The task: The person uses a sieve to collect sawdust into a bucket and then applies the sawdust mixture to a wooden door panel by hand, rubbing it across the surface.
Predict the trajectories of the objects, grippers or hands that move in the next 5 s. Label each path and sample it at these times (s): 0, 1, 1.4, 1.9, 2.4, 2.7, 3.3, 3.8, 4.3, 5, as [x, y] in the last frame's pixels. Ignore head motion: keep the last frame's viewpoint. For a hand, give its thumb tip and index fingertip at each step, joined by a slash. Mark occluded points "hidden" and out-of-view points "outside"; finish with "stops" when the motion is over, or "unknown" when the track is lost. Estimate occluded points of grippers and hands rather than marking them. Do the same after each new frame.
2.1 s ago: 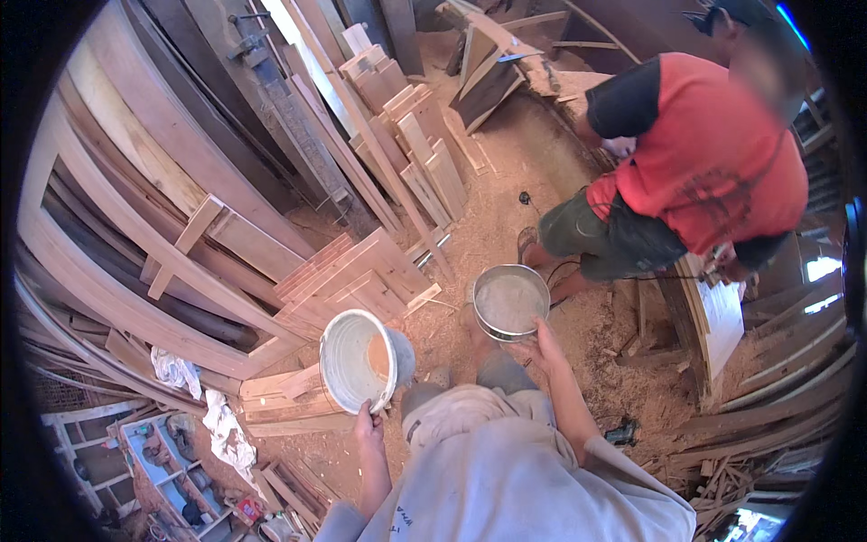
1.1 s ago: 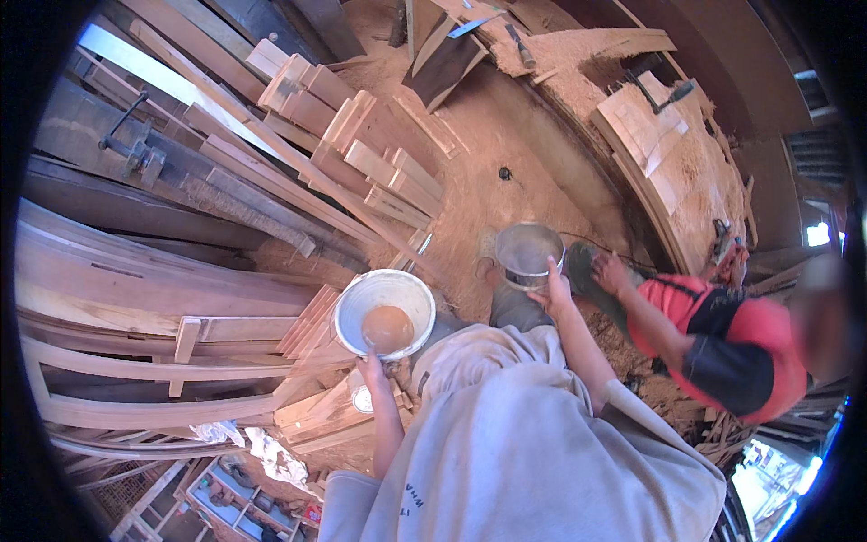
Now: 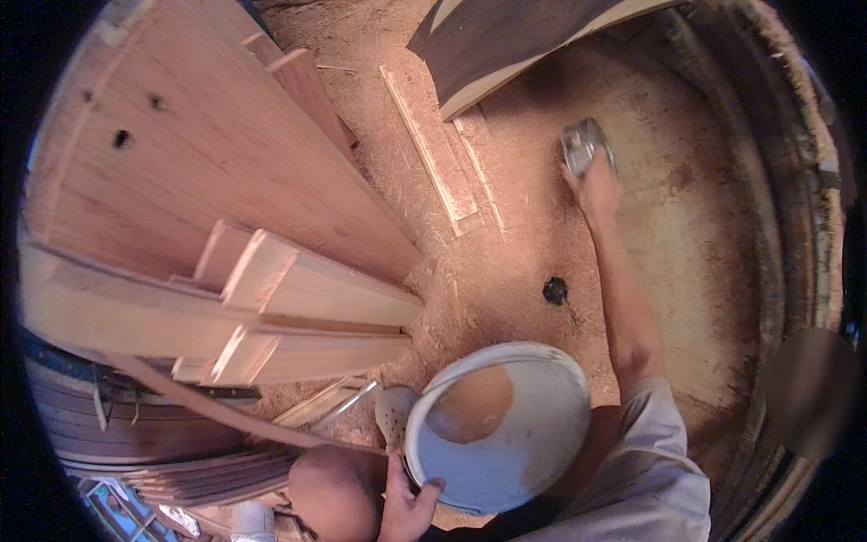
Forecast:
white plastic bucket: [497, 427] [460, 393] [440, 383] [508, 348] [508, 333] [515, 335] stops
round metal sieve: [587, 149] [549, 179] [570, 222] [577, 333] [545, 333] [551, 340] [545, 336] [554, 347] [553, 352] [539, 350]
left hand: [435, 484]/[400, 445] [412, 449]/[399, 426] [399, 439]/[388, 420] [467, 379]/[456, 357] [472, 368]/[461, 348] stops
right hand: [565, 170]/[593, 156] [544, 184]/[565, 165] [589, 249]/[574, 236] [611, 360]/[599, 348] [571, 360]/[558, 353] [579, 367]/[572, 358] [575, 358]/[565, 348] [578, 359]/[570, 350] [576, 364]/[568, 356] [575, 366]/[572, 358]

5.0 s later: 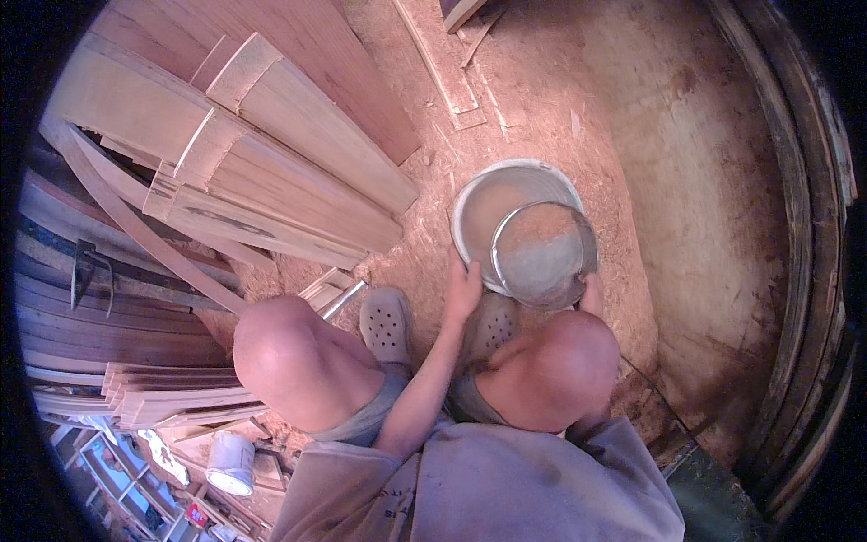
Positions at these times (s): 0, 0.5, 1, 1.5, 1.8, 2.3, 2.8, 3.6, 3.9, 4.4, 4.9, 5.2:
round metal sieve: [543, 256] [547, 254] [551, 256] [556, 251] [563, 241] [556, 237] [554, 240] [590, 242] [639, 226] [570, 25] [547, 21] [543, 32]
right hand: [583, 275]/[579, 270] [591, 269]/[581, 264] [590, 272]/[581, 267] [590, 274]/[580, 270] [587, 272]/[578, 269] [592, 267]/[577, 262] [594, 268]/[578, 266] [620, 271]/[610, 261] [630, 240]/[656, 236] [551, 43]/[569, 24] [522, 29]/[520, 17] [517, 46]/[526, 25]

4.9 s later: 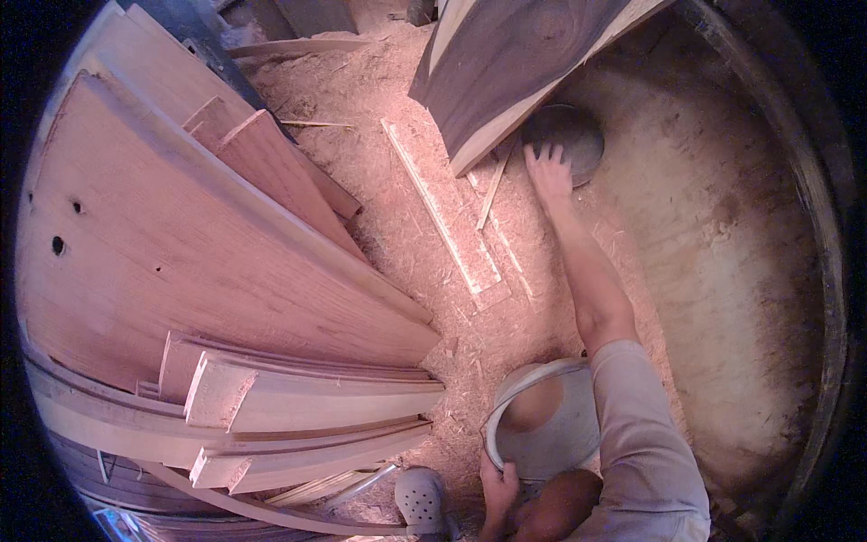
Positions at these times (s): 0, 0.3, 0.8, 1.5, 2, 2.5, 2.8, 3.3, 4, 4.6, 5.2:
round metal sieve: [564, 145] [561, 164] [562, 170] [629, 250] [595, 407] [566, 407] [587, 396] [593, 391] [590, 397] [574, 413] [578, 392]
left hand: [508, 463]/[493, 441] [511, 463]/[496, 442] [512, 463]/[497, 441] [505, 457]/[492, 435] [504, 449]/[493, 429] stops
right hand: [536, 160]/[532, 144] [534, 187]/[542, 158] [590, 154]/[593, 156] [651, 284]/[627, 270] [624, 434]/[611, 422] [602, 428]/[589, 431] [608, 429]/[603, 419] [608, 427]/[604, 416] [608, 428]/[604, 424] [611, 428]/[605, 423] [607, 423]/[593, 424]

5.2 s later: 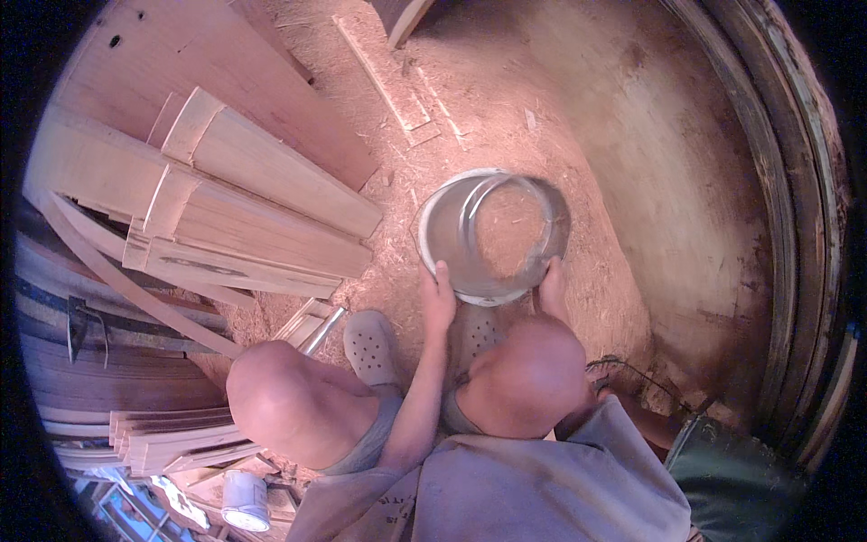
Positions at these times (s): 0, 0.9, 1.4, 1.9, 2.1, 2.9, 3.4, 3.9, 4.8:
round metal sieve: [515, 230] [500, 244] [523, 225] [504, 246] [495, 243] [529, 234] [507, 242] [515, 224] [506, 248]
right hand: [548, 263]/[535, 267] [547, 258]/[542, 258] [555, 253]/[545, 256] [553, 252]/[545, 252] [547, 253]/[542, 251] [561, 260]/[553, 259] [556, 245]/[545, 245] [556, 249]/[549, 249] [553, 254]/[545, 256]

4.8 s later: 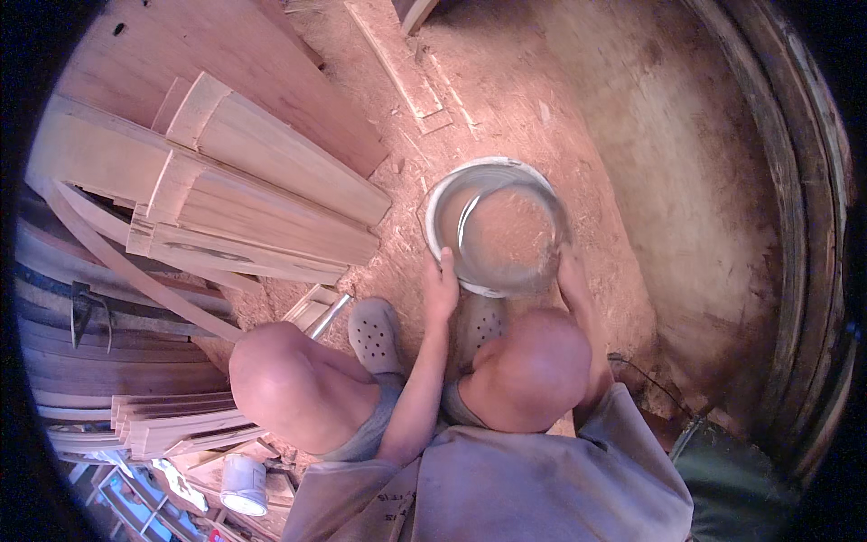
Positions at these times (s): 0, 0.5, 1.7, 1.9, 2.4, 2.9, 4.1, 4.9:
round metal sieve: [512, 238] [503, 237] [499, 242] [562, 217] [581, 134] outside [491, 51] [606, 188]
left hand: [440, 251]/[434, 242] [435, 250]/[428, 241] [435, 256]/[427, 247] [436, 256]/[431, 247] [441, 263]/[429, 256] [449, 275]/[435, 268] [442, 268]/[433, 263] [449, 262]/[426, 249]
right hand: [559, 246]/[551, 248] [554, 247]/[543, 247] [556, 250]/[548, 248] [606, 241]/[596, 239] [559, 160]/[594, 147] [474, 4]/outside [519, 50]/[508, 60] [621, 222]/[603, 210]

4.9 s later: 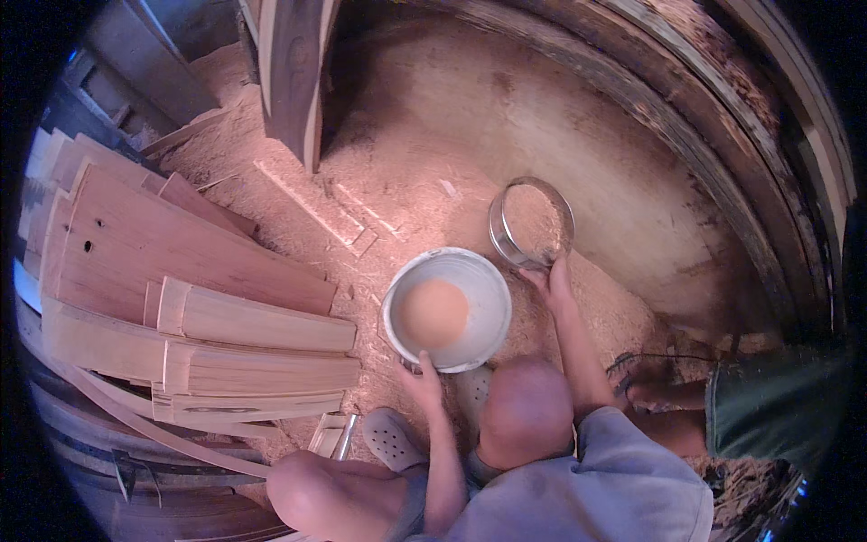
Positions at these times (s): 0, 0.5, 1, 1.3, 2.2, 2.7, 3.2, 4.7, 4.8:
white plastic bucket: [447, 310] [429, 310] [448, 303] [419, 311] [445, 312] [449, 311] [452, 309] [445, 313] [442, 313]
round metal sieve: [531, 224] [461, 300] [467, 299] [445, 282] [470, 301] [487, 296] [476, 309] [475, 294] [454, 321]
left hand: [422, 354]/[401, 350] [423, 359]/[420, 351] [438, 350]/[434, 343] [438, 341]/[436, 336] [435, 359]/[436, 351] [439, 359]/[432, 349] [439, 359]/[428, 345] [434, 362]/[429, 349] [431, 363]/[427, 349]
right hand: [557, 245]/[539, 242] [511, 313]/[503, 312] [500, 306]/[497, 303] [488, 298]/[489, 287] [514, 306]/[509, 310] [530, 305]/[523, 306] [521, 303]/[515, 304] [511, 304]/[510, 290] [507, 306]/[505, 297]

